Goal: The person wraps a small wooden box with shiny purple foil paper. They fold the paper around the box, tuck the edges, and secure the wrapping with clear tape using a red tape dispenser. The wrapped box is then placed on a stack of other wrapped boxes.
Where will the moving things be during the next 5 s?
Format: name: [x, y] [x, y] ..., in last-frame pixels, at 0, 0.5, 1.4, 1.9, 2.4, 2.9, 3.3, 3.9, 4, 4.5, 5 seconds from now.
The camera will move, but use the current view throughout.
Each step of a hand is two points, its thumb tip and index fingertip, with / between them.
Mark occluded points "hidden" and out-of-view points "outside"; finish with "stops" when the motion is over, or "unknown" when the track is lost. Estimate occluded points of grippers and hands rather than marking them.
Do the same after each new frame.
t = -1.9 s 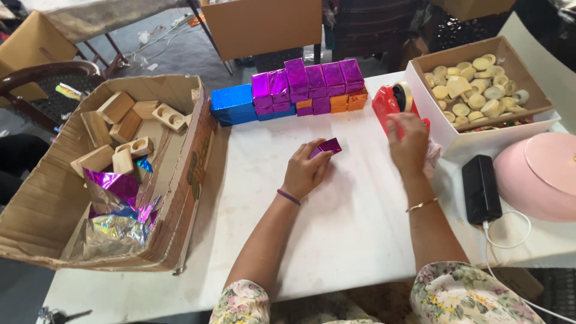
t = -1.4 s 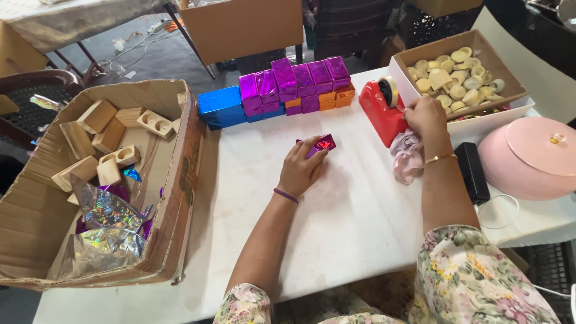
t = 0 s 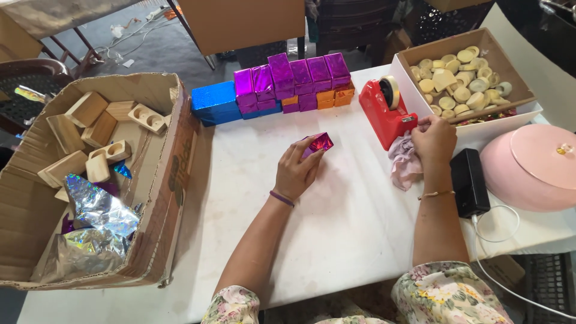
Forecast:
small wooden box in purple foil: [316, 146] [314, 142] [309, 140] [312, 142] [318, 142] [325, 144] [326, 147] [328, 126] [327, 132] [322, 149] [324, 147]
left hand: [318, 159]/[321, 150] [315, 153]/[318, 145] [317, 157]/[320, 144] [317, 156]/[321, 145] [318, 152]/[322, 144] [323, 151]/[323, 141] [320, 148]/[312, 131] [303, 149]/[288, 125] [299, 151]/[293, 129] [303, 146]/[303, 135] [290, 142]/[290, 129]
right hand: [417, 126]/[420, 124] [396, 121]/[398, 118] [330, 142]/[344, 133] [327, 144]/[340, 138] [329, 143]/[339, 142] [330, 142]/[344, 153] [344, 139]/[347, 131] [336, 140]/[356, 105] [337, 142]/[356, 106] [324, 160]/[325, 130] [323, 157]/[329, 125]

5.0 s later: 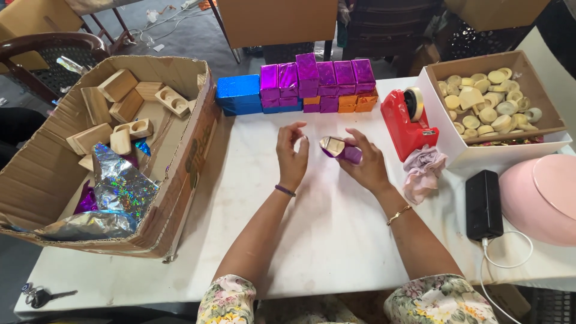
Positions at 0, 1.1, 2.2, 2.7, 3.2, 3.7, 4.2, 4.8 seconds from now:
small wooden box in purple foil: [340, 150] [334, 156] [332, 164] [339, 159] [340, 158] [344, 159] [340, 163] [336, 162]
left hand: [307, 141]/[308, 128] [332, 149]/[331, 136] [331, 149]/[323, 143] [333, 152]/[321, 136] [324, 153]/[317, 131] [341, 159]/[337, 150] [335, 155]/[333, 152] [330, 152]/[327, 146]
right hand: [338, 160]/[349, 128] [332, 166]/[335, 143] [338, 156]/[333, 150] [343, 147]/[341, 145] [346, 147]/[342, 143] [355, 145]/[349, 141] [346, 150]/[341, 148] [340, 150]/[337, 147]

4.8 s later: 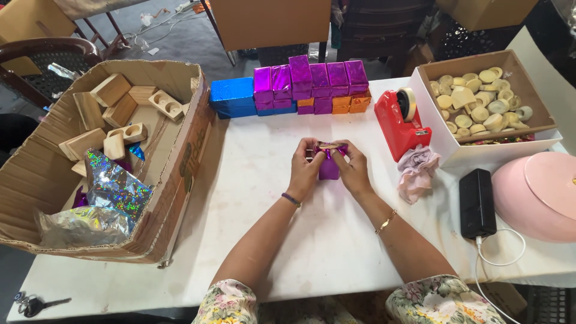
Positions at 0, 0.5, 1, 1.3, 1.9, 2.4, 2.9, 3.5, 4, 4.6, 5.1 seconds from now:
right hand: [333, 150]/[330, 147] [326, 153]/[326, 148] [336, 150]/[333, 145] [336, 150]/[332, 145] [333, 152]/[329, 147] [333, 152]/[335, 140] [331, 155]/[337, 137] [335, 152]/[341, 138] [346, 145]/[340, 125] [341, 151]/[338, 127] [339, 156]/[333, 147]

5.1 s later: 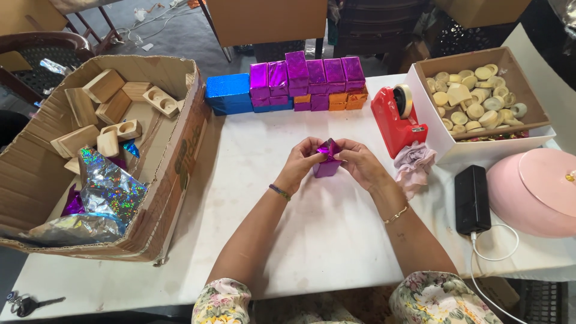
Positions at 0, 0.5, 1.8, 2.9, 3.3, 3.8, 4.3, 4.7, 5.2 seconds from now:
left hand: [325, 154]/[325, 147] [322, 151]/[322, 140] [322, 155]/[323, 148] [319, 151]/[322, 150] [321, 153]/[321, 150] [317, 156]/[323, 144] [318, 156]/[319, 153] [317, 154]/[318, 149] [324, 158]/[320, 136]

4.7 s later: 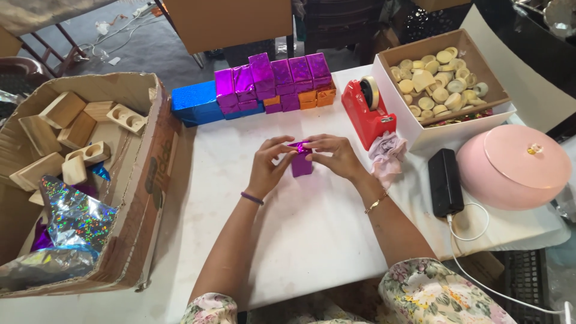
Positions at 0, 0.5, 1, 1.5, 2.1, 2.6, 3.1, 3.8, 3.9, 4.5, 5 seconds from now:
small wooden box in purple foil: [301, 159] [300, 156] [297, 153] [295, 153] [293, 155] [293, 154] [295, 156] [296, 152] [294, 149] [292, 151] [294, 153]
left hand: [294, 155]/[295, 150] [302, 158]/[296, 137] [302, 160]/[301, 146] [300, 166]/[302, 158] [298, 171]/[302, 159] [299, 170]/[303, 159] [301, 171]/[304, 160] [302, 166]/[303, 155] stops
right hand: [308, 158]/[304, 145] [313, 152]/[307, 144] [313, 151]/[309, 145] [343, 128]/[344, 124] [382, 115]/[388, 113] [382, 113]/[384, 114] [387, 124]/[399, 116] [370, 129]/[370, 124] [357, 131]/[358, 128] [316, 149]/[330, 131] [313, 153]/[327, 141]

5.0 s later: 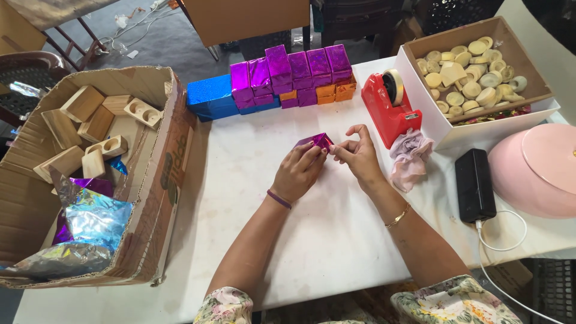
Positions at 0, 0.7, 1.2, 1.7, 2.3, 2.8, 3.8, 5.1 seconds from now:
small wooden box in purple foil: [314, 147] [320, 147] [330, 158] [336, 158] [333, 158] [319, 151] [318, 152] [317, 147]
left hand: [319, 162]/[325, 149] [324, 158]/[322, 147] [327, 161]/[323, 148] [337, 163]/[321, 133] [333, 160]/[328, 143] [323, 162]/[323, 151] [322, 166]/[324, 153] [322, 160]/[323, 150]
right hand: [333, 147]/[347, 134] [335, 145]/[343, 146] [341, 144]/[339, 131] [343, 150]/[340, 139] [343, 149]/[339, 140] [413, 106]/[414, 105] [412, 110]/[412, 109] [347, 144]/[348, 136]

